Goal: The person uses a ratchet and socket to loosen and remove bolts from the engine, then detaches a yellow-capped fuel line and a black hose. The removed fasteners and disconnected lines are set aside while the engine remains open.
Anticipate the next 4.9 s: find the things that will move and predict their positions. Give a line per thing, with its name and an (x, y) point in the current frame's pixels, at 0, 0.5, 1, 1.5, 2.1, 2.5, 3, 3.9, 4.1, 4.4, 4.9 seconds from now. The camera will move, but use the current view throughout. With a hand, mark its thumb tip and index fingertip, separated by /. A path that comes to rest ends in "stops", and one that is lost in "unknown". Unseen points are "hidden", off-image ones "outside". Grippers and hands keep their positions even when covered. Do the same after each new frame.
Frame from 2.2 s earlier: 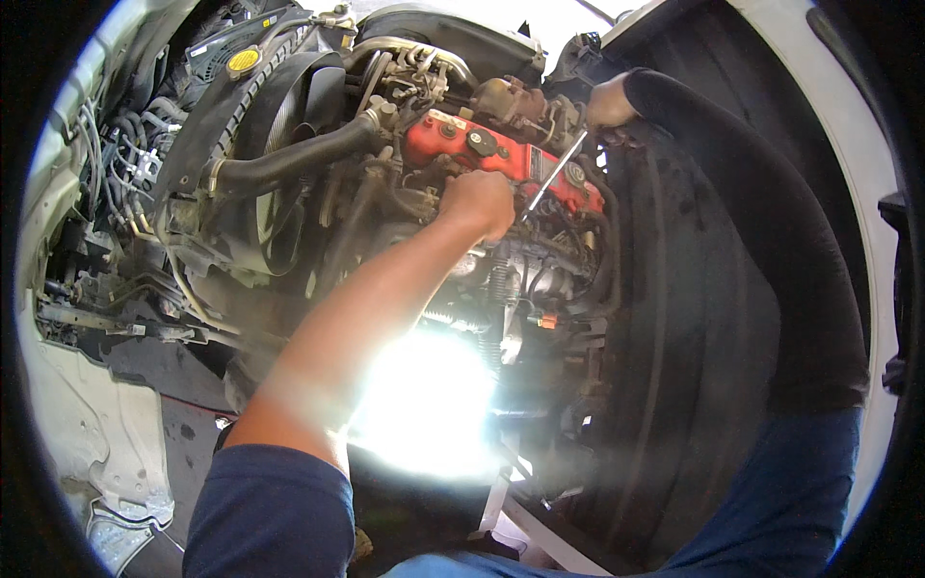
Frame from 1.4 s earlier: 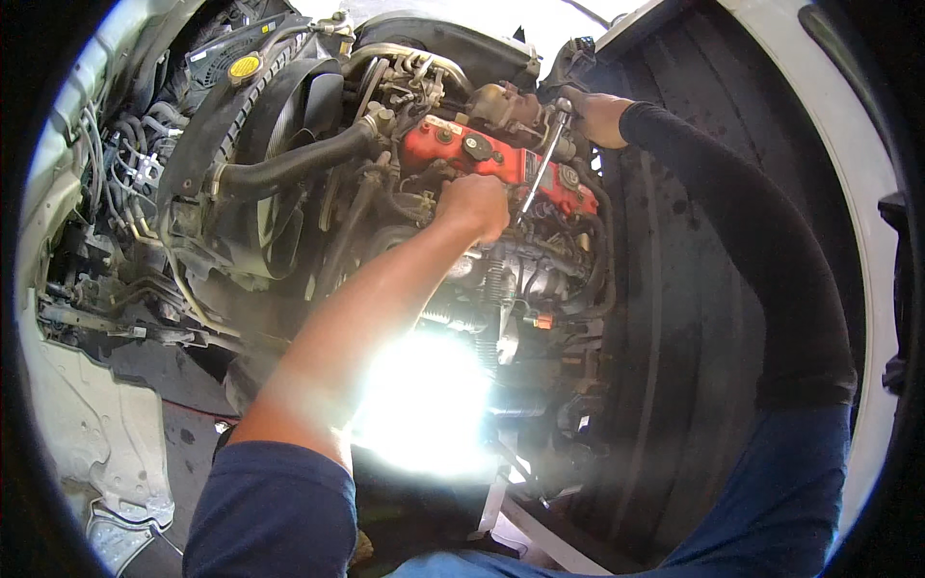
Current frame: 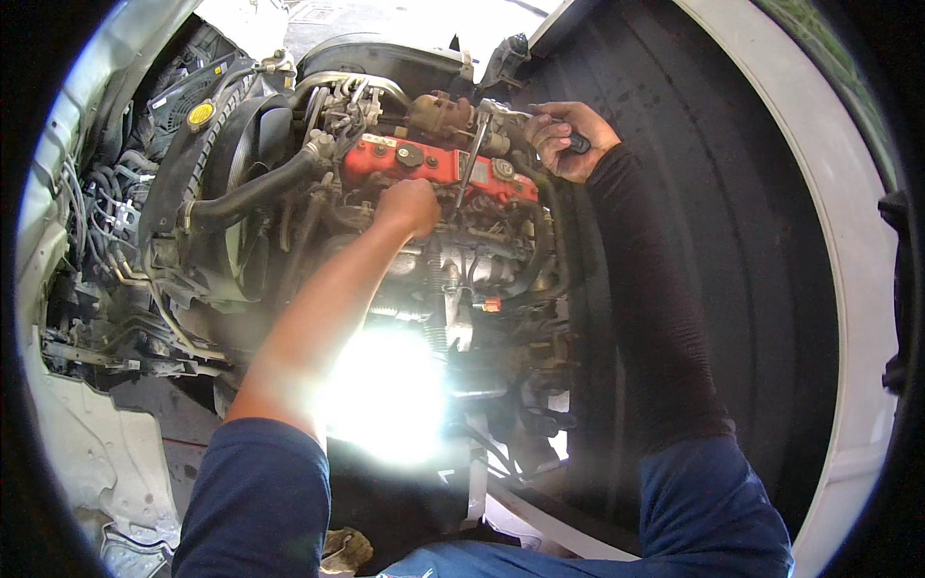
ratchet with extension bar and socket: (481, 131) (480, 131) (488, 132) (510, 91) (552, 180) (542, 204) (535, 199) (477, 131) (480, 132) (481, 135) (473, 141)
left hand: (426, 209)/(420, 207) (425, 207)/(419, 205) (434, 194)/(413, 200) (425, 219)/(413, 202) (430, 217)/(424, 205) (424, 216)/(424, 212) (439, 219)/(439, 210) (456, 215)/(446, 207) stops
right hand: (539, 108)/(548, 115) (532, 109)/(538, 115) (527, 102)/(518, 112) (563, 81)/(549, 96) (571, 210)/(564, 208) (561, 238)/(557, 221) (557, 213)/(548, 212) (497, 111)/(500, 127) (513, 129)/(518, 115) (507, 106)/(520, 93) (483, 126)/(495, 120)

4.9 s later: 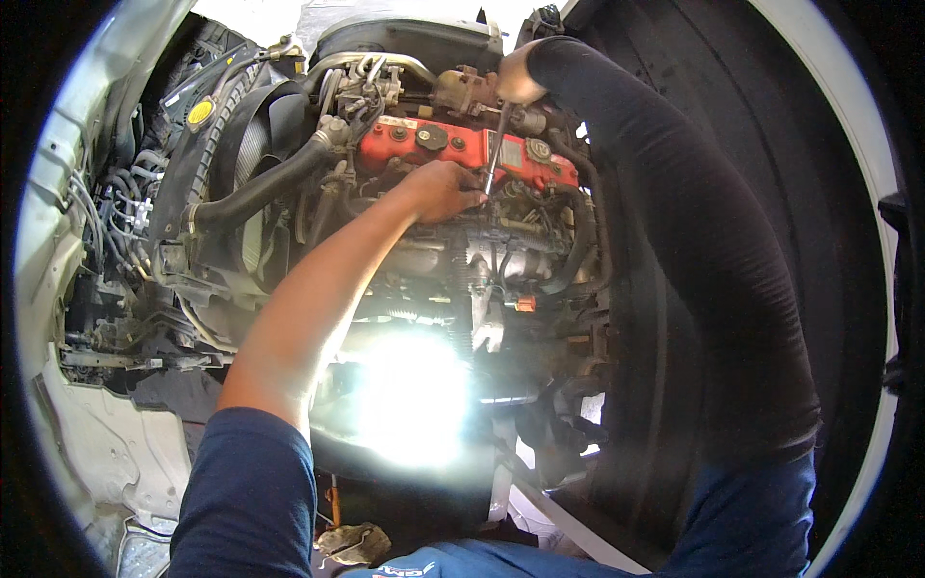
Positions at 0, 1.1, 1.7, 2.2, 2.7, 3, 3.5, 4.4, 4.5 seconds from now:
left hand: (484, 201)/(474, 192) (511, 165)/(499, 148) (499, 158)/(484, 142) (516, 164)/(506, 147) (508, 159)/(491, 130) (510, 159)/(499, 144) (513, 162)/(494, 142) (493, 187)/(473, 165) (483, 205)/(471, 185)
right hand: (513, 103)/(527, 96) (518, 101)/(539, 79) (512, 100)/(538, 77) (507, 100)/(536, 83) (491, 90)/(528, 75) (496, 84)/(518, 65) (495, 92)/(517, 65) (484, 82)/(512, 65) (490, 81)/(516, 70)

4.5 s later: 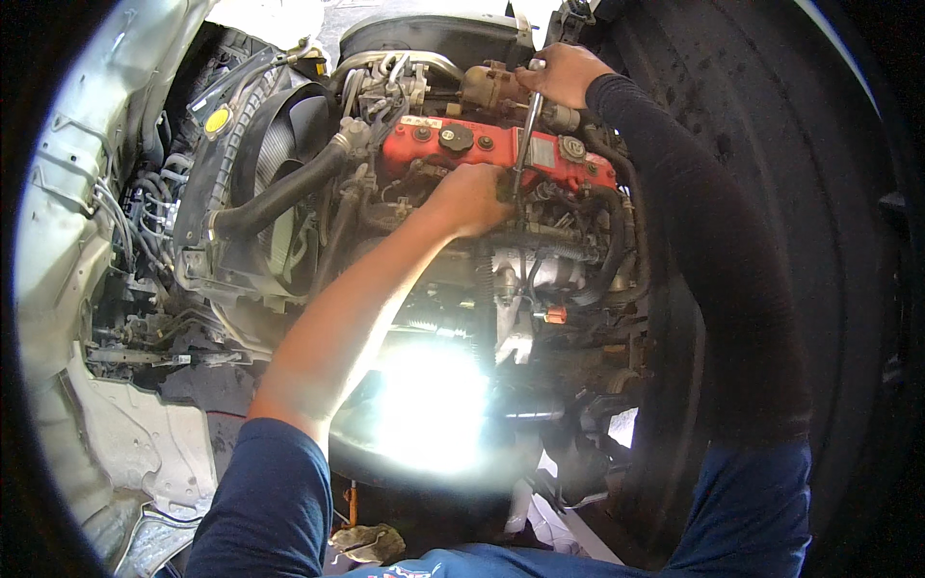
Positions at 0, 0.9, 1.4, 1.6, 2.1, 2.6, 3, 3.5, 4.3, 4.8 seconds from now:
ratchet with extension bar and socket: (533, 107) (612, 130) (632, 197) (629, 226) (600, 388) (593, 430) (594, 426) stops
left hand: (513, 208)/(501, 186) (495, 201)/(473, 179) (482, 195)/(465, 191) (487, 200)/(462, 194) (486, 208)/(480, 211) (488, 198)/(479, 198) (492, 213)/(475, 201) (467, 206)/(446, 185) (492, 200)/(483, 185) (476, 196)/(475, 176)
right hand: (515, 75)/(543, 64) (647, 109)/(646, 122) (677, 180)/(664, 186) (674, 208)/(661, 216) (654, 374)/(644, 378) (625, 421)/(625, 428) (626, 419)/(623, 425) (620, 416)/(616, 421) (627, 411)/(622, 416) (631, 409)/(622, 421)

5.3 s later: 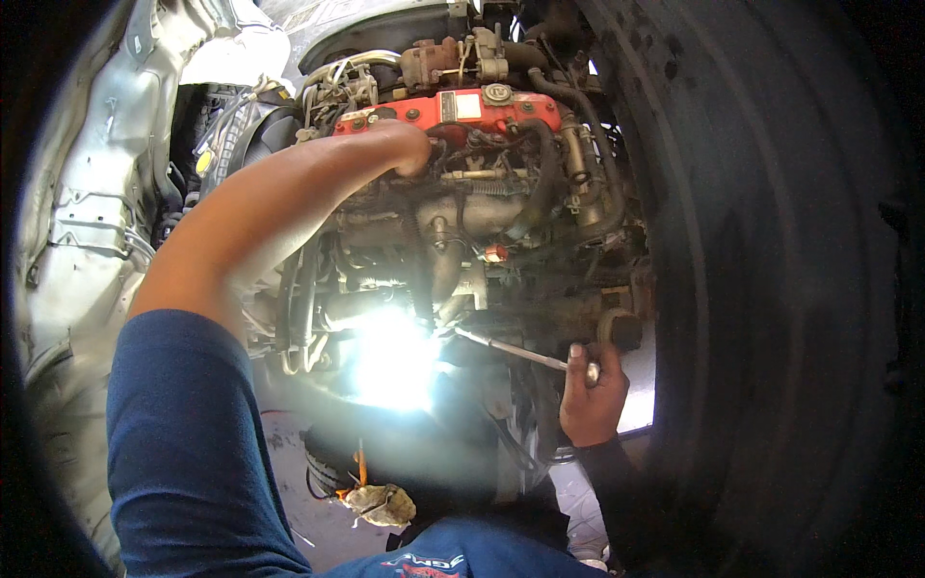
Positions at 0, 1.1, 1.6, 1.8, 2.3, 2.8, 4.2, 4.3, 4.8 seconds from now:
ratchet with extension bar and socket: (549, 361) (540, 367) (548, 368) (553, 369) (557, 363) (488, 202) (515, 146) (514, 151) (487, 203)
left hand: (394, 166)/(394, 162) (396, 174)/(387, 157) (416, 168)/(392, 171) (420, 176)/(391, 179) (425, 167)/(396, 176) (428, 170)/(407, 176) (425, 176)/(406, 183) (426, 176)/(406, 183) (419, 179)/(409, 185)
right hand: (577, 348)/(580, 360) (560, 357)/(569, 363) (575, 355)/(582, 365) (582, 355)/(588, 365) (583, 354)/(591, 365) (492, 170)/(480, 167) (509, 112)/(499, 124) (507, 121)/(493, 132) (468, 172)/(446, 160)

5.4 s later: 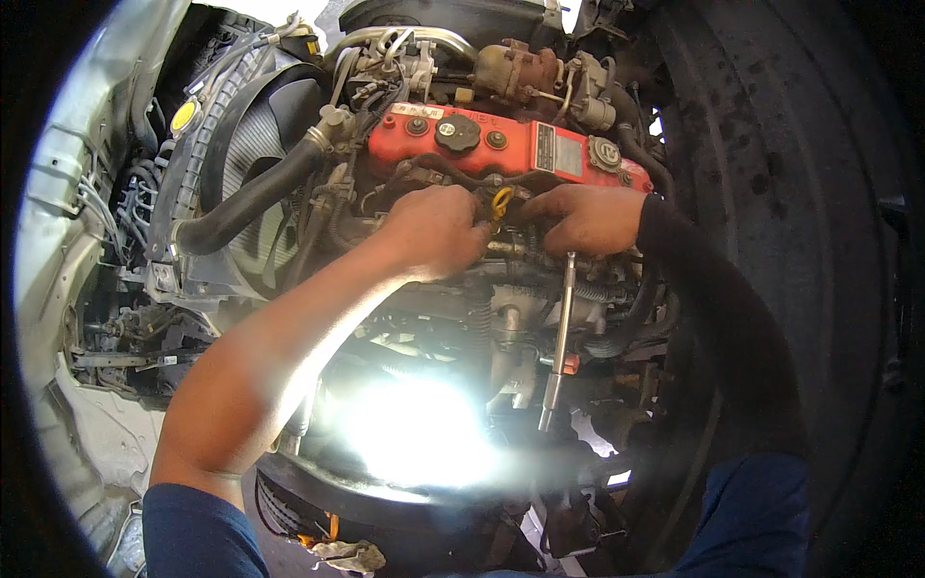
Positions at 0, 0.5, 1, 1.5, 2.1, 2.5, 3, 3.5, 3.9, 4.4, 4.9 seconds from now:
left hand: (482, 229)/(467, 227) (483, 225)/(461, 226) (466, 255)/(462, 242) (463, 275)/(462, 250) (485, 272)/(477, 236) (488, 269)/(485, 243) (489, 263)/(487, 232) (454, 247)/(453, 232) (463, 248)/(470, 239) (466, 253)/(467, 244) (488, 285)/(469, 249)
right hand: (550, 251)/(514, 221) (548, 248)/(515, 224) (557, 266)/(520, 231) (562, 272)/(526, 241) (551, 265)/(519, 235) (552, 262)/(524, 236) (553, 263)/(529, 237) (550, 261)/(531, 238) (552, 261)/(532, 237) (559, 265)/(542, 241) (552, 261)/(532, 236)

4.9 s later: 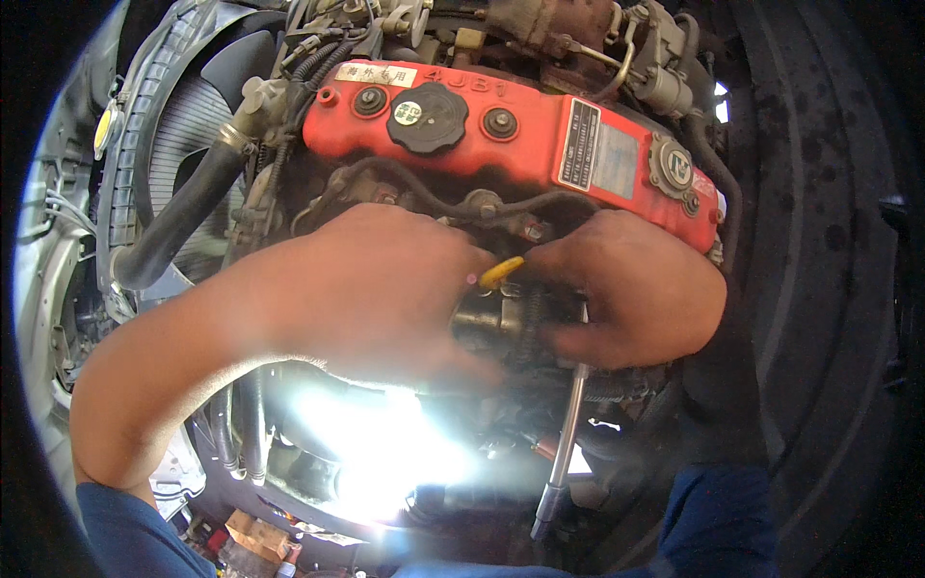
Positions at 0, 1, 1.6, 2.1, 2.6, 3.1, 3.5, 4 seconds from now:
ratchet with extension bar and socket: (577, 390) (577, 388) (573, 389) (574, 387) (565, 370) (668, 190) (509, 61) (530, 67)
left hand: (458, 366)/(444, 292) (472, 392)/(482, 290) (460, 226)/(483, 185) (506, 241)/(474, 233) (431, 230)/(423, 200) (432, 211)/(417, 186) (430, 198)/(411, 171) (451, 207)/(415, 175)
right hand: (558, 334)/(539, 283) (559, 327)/(529, 280) (559, 324)/(522, 273) (559, 321)/(525, 272) (552, 317)/(536, 269) (682, 91)/(663, 79) (545, 38)/(573, 45) (543, 84)/(579, 44)

